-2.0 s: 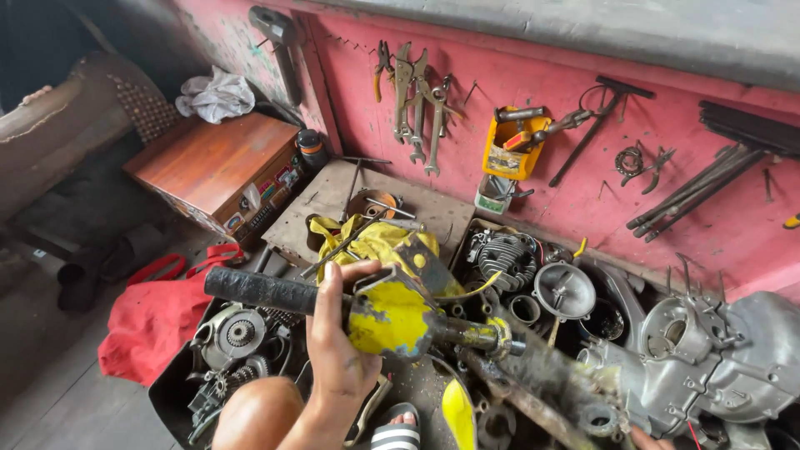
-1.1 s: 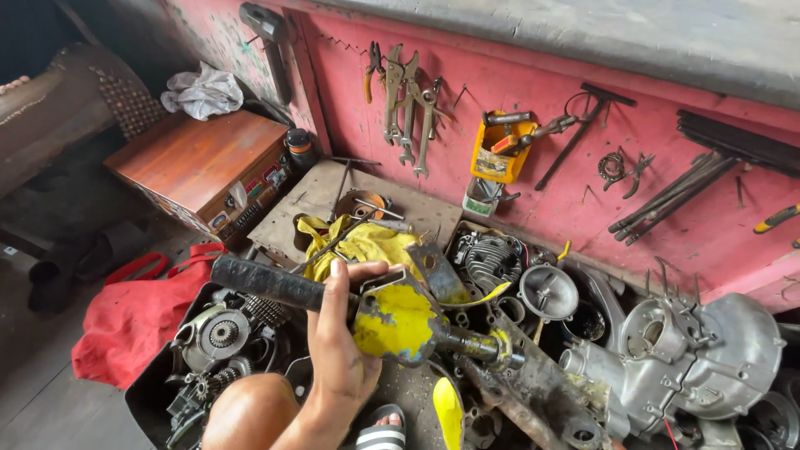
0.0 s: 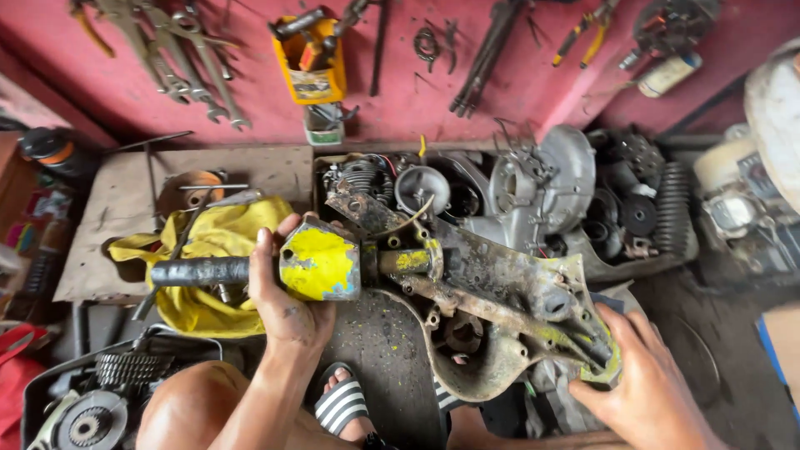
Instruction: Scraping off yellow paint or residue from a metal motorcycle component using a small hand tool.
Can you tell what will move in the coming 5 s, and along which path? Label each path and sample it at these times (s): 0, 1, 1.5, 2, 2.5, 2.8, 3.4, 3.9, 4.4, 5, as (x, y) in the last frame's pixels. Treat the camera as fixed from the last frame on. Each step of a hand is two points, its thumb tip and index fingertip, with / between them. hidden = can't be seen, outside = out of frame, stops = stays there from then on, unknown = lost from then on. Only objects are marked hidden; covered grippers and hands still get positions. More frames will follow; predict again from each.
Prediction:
yellow metal scooter handlebar assembly: (444, 275) (456, 294) (468, 265) (454, 273) (438, 269) (519, 313) (465, 271) (469, 274) (470, 298) (458, 323)
left hand: (261, 236)/(296, 222) (317, 217)/(351, 238) (303, 205)/(317, 216) (289, 224)/(322, 228) (490, 168)/(474, 203) (641, 249)/(592, 261) (457, 323)/(431, 234) (440, 295)/(451, 247) (415, 294)/(451, 271) (413, 299)/(459, 295)
right hand: (577, 383)/(597, 305) (549, 392)/(545, 334) (550, 344)/(595, 318) (553, 374)/(567, 309) (460, 358)/(465, 299) (543, 338)/(553, 180) (468, 251)/(509, 200) (466, 272)/(485, 217) (481, 267)/(509, 209) (465, 301)/(472, 251)

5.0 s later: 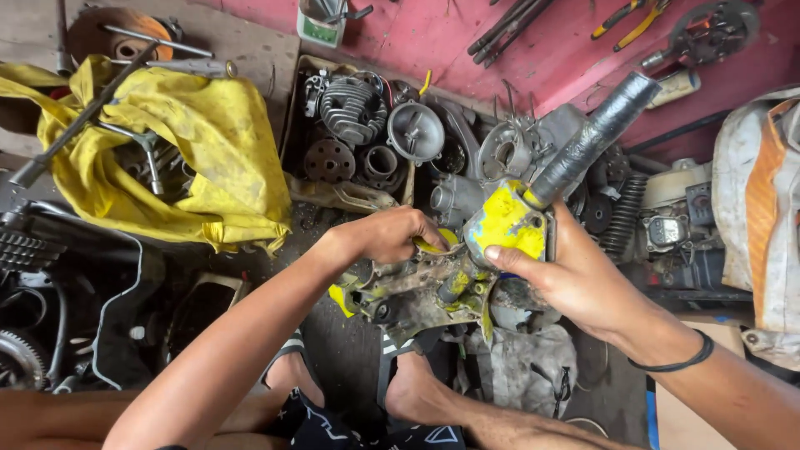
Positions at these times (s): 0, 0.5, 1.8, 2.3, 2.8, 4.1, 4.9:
yellow metal scooter handlebar assembly: (456, 278) (432, 294) (440, 278) (422, 298) (407, 331) (436, 316) (439, 313)
left hand: (401, 243)/(451, 250) (403, 254)/(436, 268) (521, 301)/(533, 290) (537, 324)/(514, 339) (511, 396)/(496, 395) (502, 376)/(486, 377) (514, 372)/(502, 370)
right hand: (490, 254)/(503, 204) (458, 271)/(470, 236) (494, 245)/(494, 245) (565, 319)/(583, 348) (512, 377)/(513, 370) (530, 391)/(512, 366) (533, 392)/(518, 360)

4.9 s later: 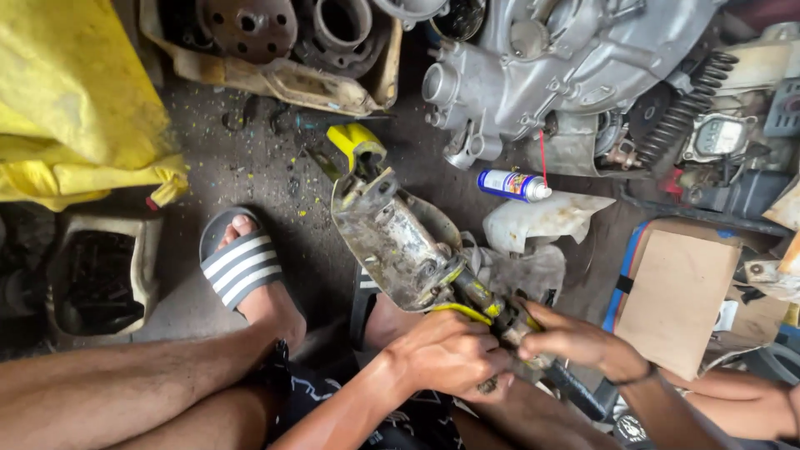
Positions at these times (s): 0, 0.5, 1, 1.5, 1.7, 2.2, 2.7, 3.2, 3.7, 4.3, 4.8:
yellow metal scooter handlebar assembly: (419, 256) (421, 253) (425, 258) (426, 262) (427, 265) (419, 266) (417, 266) (418, 258) (407, 262) (412, 262) (398, 269)
left hand: (509, 373)/(493, 358) (521, 372)/(506, 348) (528, 368)/(500, 352) (534, 368)/(503, 346) (520, 349)/(503, 356) (541, 355)/(505, 349) (527, 350)/(502, 346) (528, 351)/(502, 350) (532, 351)/(497, 340) (531, 351)/(496, 346) (526, 350)/(487, 351)
right hand: (519, 353)/(506, 300) (515, 353)/(511, 288) (523, 356)/(513, 289) (521, 356)/(525, 288) (552, 347)/(511, 323) (549, 339)/(503, 315) (528, 358)/(528, 309) (549, 342)/(499, 301) (508, 364)/(511, 303) (520, 352)/(510, 307) (510, 361)/(514, 301)

